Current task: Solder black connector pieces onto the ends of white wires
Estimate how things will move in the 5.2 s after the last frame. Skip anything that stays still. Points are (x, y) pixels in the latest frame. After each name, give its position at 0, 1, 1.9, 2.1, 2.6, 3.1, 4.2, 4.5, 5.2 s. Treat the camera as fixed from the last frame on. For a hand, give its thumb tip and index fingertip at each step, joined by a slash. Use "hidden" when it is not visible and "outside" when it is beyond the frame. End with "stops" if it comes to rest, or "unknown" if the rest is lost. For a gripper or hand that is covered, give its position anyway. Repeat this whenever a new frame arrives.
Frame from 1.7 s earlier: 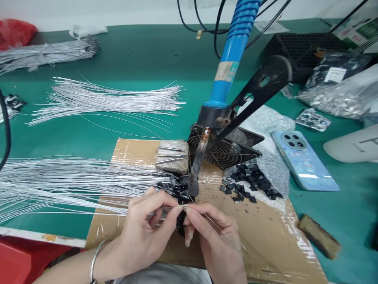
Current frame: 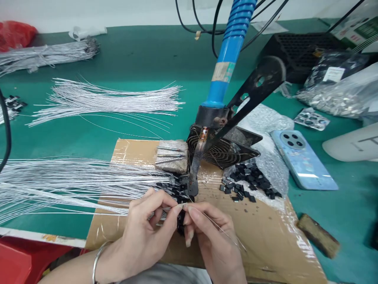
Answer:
thin silver solder wire: (219, 226) (307, 252) (294, 248) (291, 247) (229, 237) (226, 235) (228, 235) (228, 236) (226, 233)
small black connector piece: hidden hidden hidden (245, 197) (188, 204) stops
left hand: (175, 205)/(178, 219) (172, 199)/(174, 202) (172, 199)/(172, 205) (173, 199)/(174, 207) (176, 202)/(178, 209) (176, 203)/(178, 210) (179, 204)/(182, 213) (180, 204)/(182, 215) (183, 202)/(185, 213)
right hand: (191, 208)/(185, 213) (260, 201)/(263, 201) unknown

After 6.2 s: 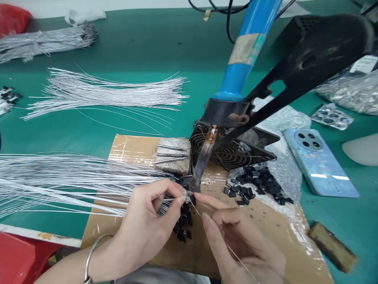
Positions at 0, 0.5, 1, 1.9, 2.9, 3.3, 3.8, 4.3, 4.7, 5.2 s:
thin silver solder wire: (227, 246) (238, 247) (249, 247) (228, 245) (232, 236) (233, 237) stops
small black connector piece: (189, 197) (187, 194) (187, 196) (191, 193) stops
left hand: (182, 198)/(185, 208) (181, 195)/(182, 204) (181, 195)/(183, 203) (183, 194)/(185, 203) (186, 188)/(187, 198) stops

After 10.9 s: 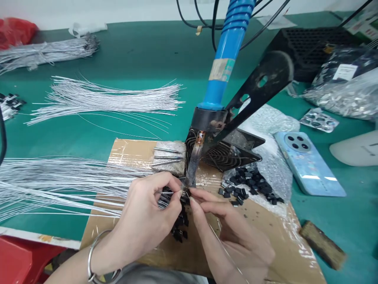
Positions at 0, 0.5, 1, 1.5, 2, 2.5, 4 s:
small bunch of white wires: (93, 207) (93, 206) (85, 205) (86, 213) (86, 213) hidden hidden
thin silver solder wire: hidden (220, 242) (271, 243) (291, 221) (269, 231) (235, 247) (213, 249)
small black connector piece: (186, 192) (186, 192) (175, 191) hidden hidden hidden hidden
small bunch of white wires: (117, 133) (117, 133) (117, 133) (117, 133) (56, 128) (60, 175) (78, 186)
left hand: (177, 194)/(181, 201) (177, 193)/(181, 200) (164, 193)/(168, 201) (135, 139)/(146, 132) (131, 121)/(135, 122) (149, 202)/(154, 207) (167, 225)/(175, 230)

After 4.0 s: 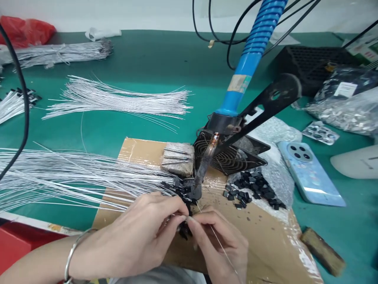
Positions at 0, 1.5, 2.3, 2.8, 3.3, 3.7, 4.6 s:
thin silver solder wire: (220, 243) (223, 233) (227, 229) (228, 230) (227, 229) (227, 229) (225, 225)
small bunch of white wires: (97, 177) (112, 185) (109, 190) stops
left hand: (176, 220)/(183, 225) (186, 203)/(179, 215) (183, 204)/(181, 217) (183, 202)/(182, 217) (183, 206)/(181, 219) (184, 204)/(183, 218) (183, 202)/(181, 215)
right hand: (190, 220)/(189, 234) (193, 210)/(188, 210) (197, 210)/(190, 215) (197, 210)/(191, 213) (197, 208)/(194, 219) (199, 208)/(192, 216) (201, 206)/(190, 206)

